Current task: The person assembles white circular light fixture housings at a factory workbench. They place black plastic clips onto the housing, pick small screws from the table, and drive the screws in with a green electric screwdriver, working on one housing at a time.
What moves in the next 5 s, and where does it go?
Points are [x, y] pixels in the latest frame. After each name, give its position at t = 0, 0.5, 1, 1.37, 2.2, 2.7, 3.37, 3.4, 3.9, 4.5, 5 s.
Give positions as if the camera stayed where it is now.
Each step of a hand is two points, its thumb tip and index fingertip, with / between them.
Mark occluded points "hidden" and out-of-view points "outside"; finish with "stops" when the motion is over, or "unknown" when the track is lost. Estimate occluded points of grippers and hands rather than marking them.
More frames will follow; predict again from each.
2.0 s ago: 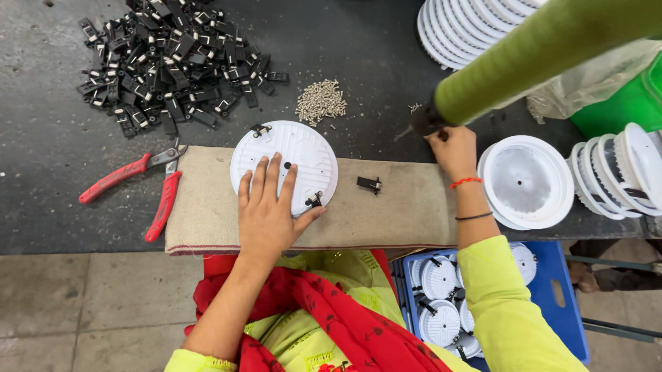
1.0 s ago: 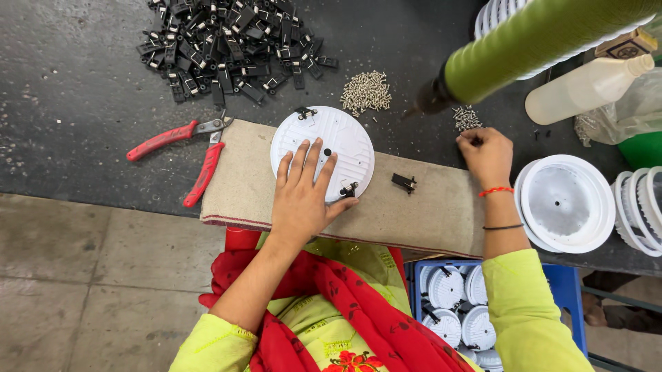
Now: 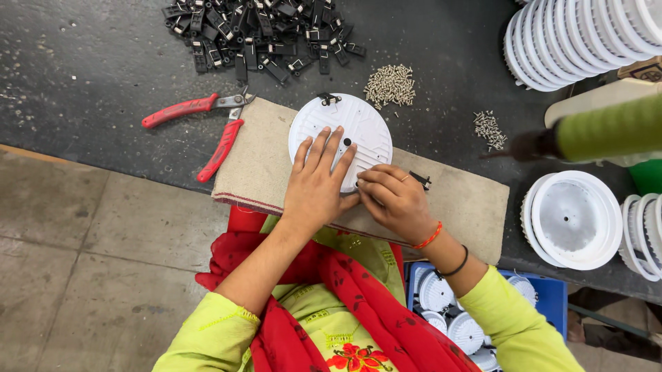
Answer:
white round fixture housing: [341, 143] [341, 143] [341, 143] [341, 143] [341, 143] [341, 150] [326, 170] [323, 165] [333, 147] [344, 143] [345, 143]
green electric screwdriver: [605, 130] [605, 130] [511, 158] [506, 173] [485, 193] [548, 146] [630, 190] [624, 189] [555, 163] [530, 168] [527, 171]
black plastic spring clip: [328, 98] [328, 98] [328, 98] [328, 98] [328, 98] [333, 102] [343, 210] [334, 204] [335, 190] [361, 186] [362, 186]
left hand: [355, 196]/[353, 145] [368, 196]/[351, 144] [374, 194]/[357, 145] [377, 194]/[359, 144] [388, 202]/[371, 150] [384, 217]/[375, 182] [317, 127]/[325, 115] [320, 118]/[328, 109] [327, 202]/[330, 180] [363, 194]/[358, 177] [366, 195]/[362, 177]
right hand: [363, 190]/[361, 183] [565, 82]/[594, 66] [456, 152]/[476, 133] [451, 168]/[471, 150] [437, 191]/[463, 165] [536, 149]/[540, 124] outside/[648, 119] outside/[645, 119] [592, 216]/[486, 142] [560, 223]/[485, 150] [582, 224]/[496, 151]

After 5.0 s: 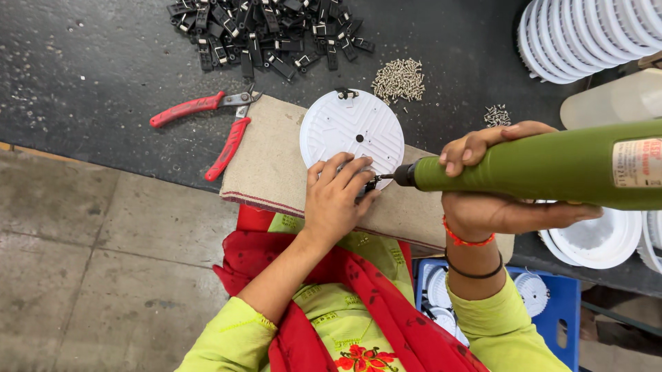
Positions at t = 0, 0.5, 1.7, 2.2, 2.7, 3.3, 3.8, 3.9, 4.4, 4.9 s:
green electric screwdriver: [543, 167] [536, 134] [525, 151] [522, 139] [544, 146] [538, 141] [557, 139] [571, 139] [575, 47] [575, 47]
black plastic spring clip: [370, 184] [371, 184] hidden [369, 183] [371, 182] [370, 183] [371, 182] [368, 183] [371, 205] [417, 151]
right hand: [600, 223]/[510, 146] [591, 158]/[479, 134] [610, 191]/[478, 138] [618, 169]/[474, 135] [661, 187]/[522, 125] [629, 181]/[502, 126] [645, 198]/[532, 114] [629, 196]/[526, 128] [392, 200]/[372, 199] [427, 151]/[421, 145]

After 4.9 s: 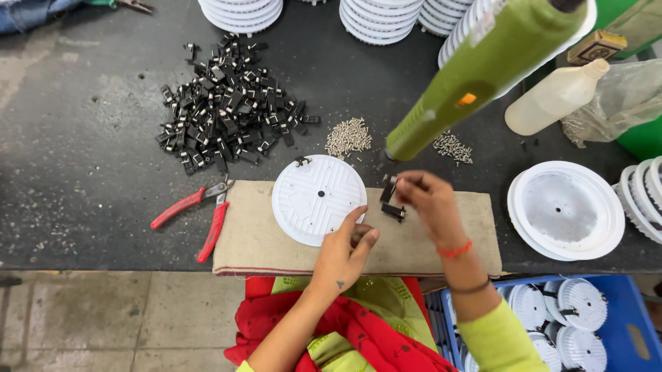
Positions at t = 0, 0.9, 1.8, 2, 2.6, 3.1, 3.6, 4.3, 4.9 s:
black plastic spring clip: [389, 189] hidden [389, 162] stops
black plastic spring clip: [393, 212] [393, 212] [360, 244] [352, 247] [351, 248] [354, 246] [356, 244] [348, 239] [344, 240]
left hand: [373, 234]/[365, 209] [296, 141]/[282, 131] [356, 252]/[355, 243] [346, 249]/[344, 240] [341, 259]/[345, 245] [348, 255]/[347, 247] [347, 245]/[351, 250] [344, 233]/[330, 229] [336, 220]/[337, 219]
right hand: [405, 185]/[399, 181] [363, 244]/[365, 233] [367, 254]/[363, 243] [364, 251]/[359, 246] [366, 254]/[363, 244] [372, 252]/[365, 242] [367, 253]/[361, 250] [344, 251]/[357, 244] [364, 244]/[372, 243]

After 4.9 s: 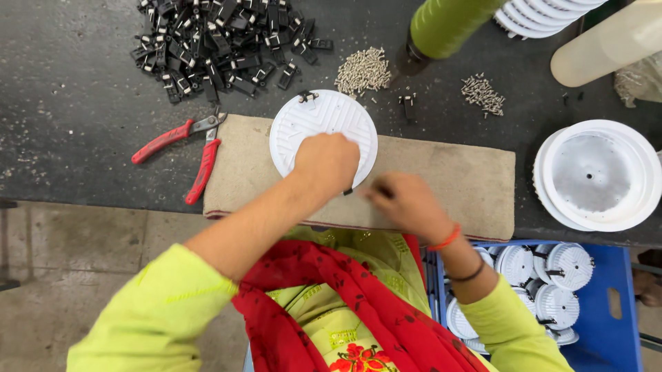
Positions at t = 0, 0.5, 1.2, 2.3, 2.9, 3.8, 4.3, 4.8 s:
green electric screwdriver: [450, 23] [450, 23] [450, 23] [450, 23] [533, 125] [544, 157] [527, 101] [571, 107]
black plastic spring clip: [348, 190] [346, 183] [357, 180] [369, 172] [373, 169] [380, 174] [375, 170] [371, 169]
left hand: [339, 168]/[340, 167] [348, 181]/[344, 177] [358, 179]/[350, 179] [368, 174]/[359, 175] [371, 174]/[361, 173] [374, 178]/[368, 182] [373, 174]/[365, 177] [370, 170]/[359, 171]
right hand: [367, 195]/[375, 195] [460, 78]/[465, 72] [463, 84]/[465, 77] [464, 137]/[476, 122] [469, 119]/[488, 93] [452, 153]/[479, 120] [491, 132]/[475, 76] outside/[574, 83]

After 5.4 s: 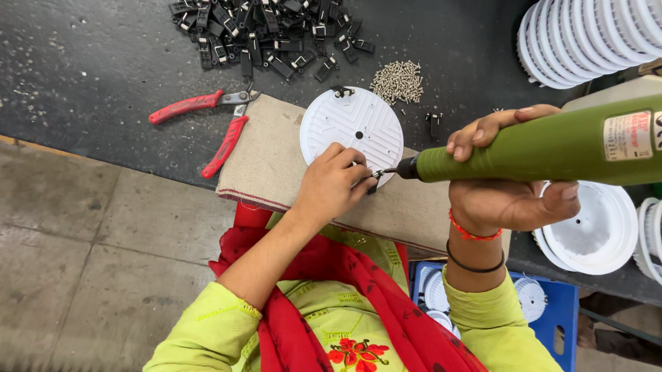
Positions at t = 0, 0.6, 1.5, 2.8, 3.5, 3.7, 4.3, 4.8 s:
green electric screwdriver: [543, 148] [540, 151] [534, 147] [628, 37] stops
left hand: [371, 183]/[366, 177] [372, 185]/[369, 179] [375, 186]/[371, 180] [341, 192]/[328, 143] [354, 199]/[341, 149] [359, 199]/[348, 149] [359, 197]/[346, 149] [355, 195]/[348, 148]
right hand: [584, 187]/[517, 131] [588, 188]/[515, 134] [587, 194]/[502, 129] [444, 132]/[446, 124] [425, 165]/[429, 158] [397, 186]/[404, 178] [364, 197]/[361, 185] [372, 205]/[364, 186]

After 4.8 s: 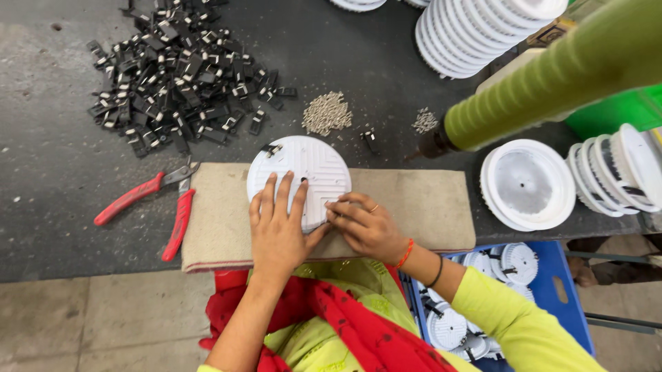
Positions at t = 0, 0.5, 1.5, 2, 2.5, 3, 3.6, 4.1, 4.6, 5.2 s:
white round fixture housing: [299, 184] [299, 184] [299, 184] [299, 184] [299, 184] [313, 217] [306, 218] [400, 235] [515, 178] [516, 182]
green electric screwdriver: [553, 83] [553, 83] [481, 171] [468, 172] [424, 164] [483, 115] [491, 106] [517, 16] stops
left hand: [325, 223]/[304, 182] [345, 210]/[312, 178] [354, 212]/[319, 175] [353, 214]/[324, 177] [339, 214]/[313, 184] [324, 274]/[324, 250] [310, 283]/[315, 254] [338, 228]/[331, 195] [252, 194]/[258, 186] [230, 200]/[237, 191]
right hand: [344, 227]/[329, 212] [532, 58]/outside [409, 185]/[418, 167] [387, 188]/[399, 167] [356, 192]/[371, 165] [384, 153]/[400, 128] [357, 167]/[371, 124] [438, 215]/[440, 192] [545, 169]/[556, 167] [560, 174]/[579, 170]

